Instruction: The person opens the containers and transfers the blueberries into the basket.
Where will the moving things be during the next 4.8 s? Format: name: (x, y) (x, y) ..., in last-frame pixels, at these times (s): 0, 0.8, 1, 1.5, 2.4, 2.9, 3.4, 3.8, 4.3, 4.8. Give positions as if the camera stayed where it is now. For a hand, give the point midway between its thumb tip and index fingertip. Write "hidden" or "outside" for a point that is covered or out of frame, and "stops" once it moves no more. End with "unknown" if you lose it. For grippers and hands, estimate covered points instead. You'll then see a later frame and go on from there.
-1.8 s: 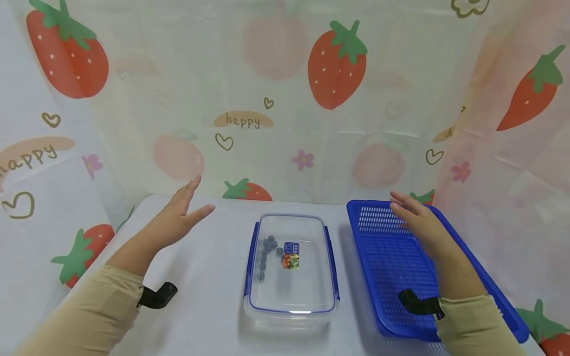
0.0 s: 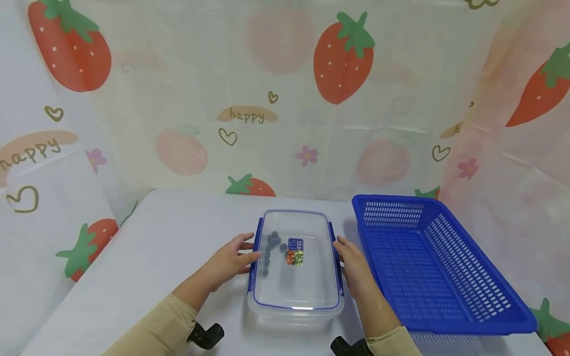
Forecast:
left hand: (259, 239) (253, 240) (251, 241) (250, 240) (243, 244) (249, 239) (253, 245) unknown

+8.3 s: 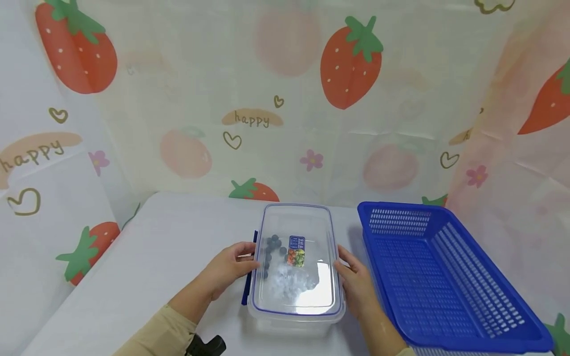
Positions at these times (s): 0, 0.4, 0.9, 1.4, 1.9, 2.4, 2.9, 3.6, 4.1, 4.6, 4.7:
clear plastic lid with blue rim and label: (297, 257) (297, 257) (299, 258) (300, 258) (298, 252) (270, 233) (227, 230) (188, 246) (180, 258) (183, 271) (184, 271)
left hand: (259, 249) (260, 249) (261, 249) (263, 249) (260, 245) (231, 233) (188, 231) (155, 250) (147, 260) (151, 273) (153, 273)
right hand: (328, 248) (330, 247) (330, 247) (332, 250) (332, 244) (311, 228) (272, 227) (233, 243) (220, 262) (216, 273) (217, 275)

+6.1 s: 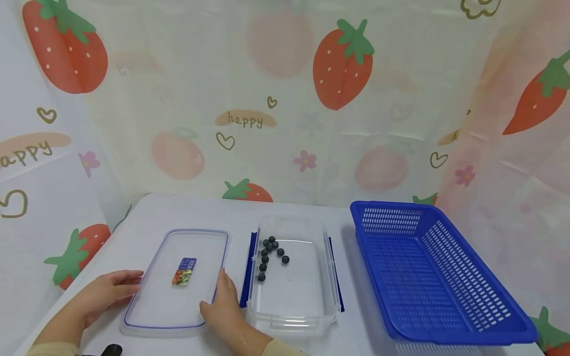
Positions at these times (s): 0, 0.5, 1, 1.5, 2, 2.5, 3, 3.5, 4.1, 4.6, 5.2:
left hand: (151, 274) (144, 257) (157, 226) (184, 204) (220, 206) (238, 221) (260, 251) (272, 275) (272, 277) unknown
right hand: (213, 276) (215, 253) (241, 215) (279, 191) (322, 190) (345, 213) (340, 217) (338, 215) (336, 214) (325, 200) (295, 208)

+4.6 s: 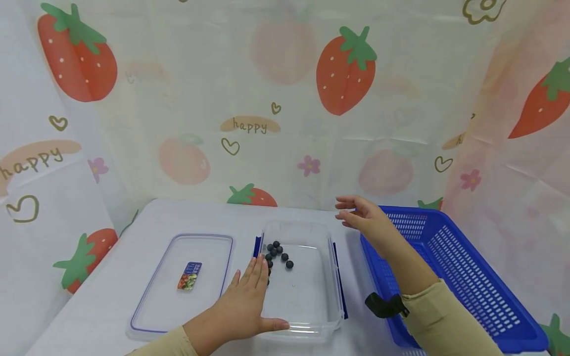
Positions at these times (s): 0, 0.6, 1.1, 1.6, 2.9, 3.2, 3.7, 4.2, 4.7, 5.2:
blueberry: (289, 264) (289, 264) (289, 264) (289, 264) (288, 266) (289, 266) (284, 258) (299, 232) (347, 207) (393, 216)
right hand: (330, 204) (300, 212) (277, 227) (279, 242) (285, 261) (285, 260) (282, 253) (295, 230) (338, 207) (381, 216)

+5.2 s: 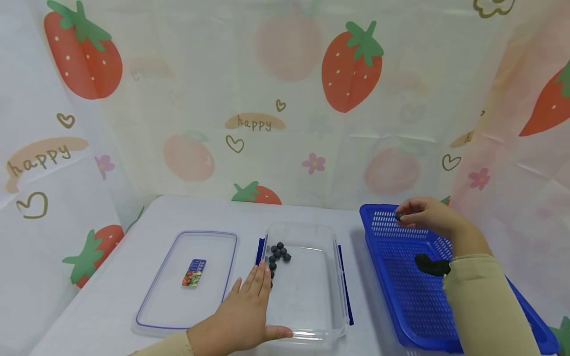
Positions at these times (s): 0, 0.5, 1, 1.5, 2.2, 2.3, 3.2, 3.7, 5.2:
blueberry: (398, 216) (414, 236) (418, 245) (421, 247) (392, 241) stops
right hand: (386, 215) (401, 233) (406, 242) (409, 244) (408, 233) (405, 229) (338, 211) (296, 225) (271, 274)

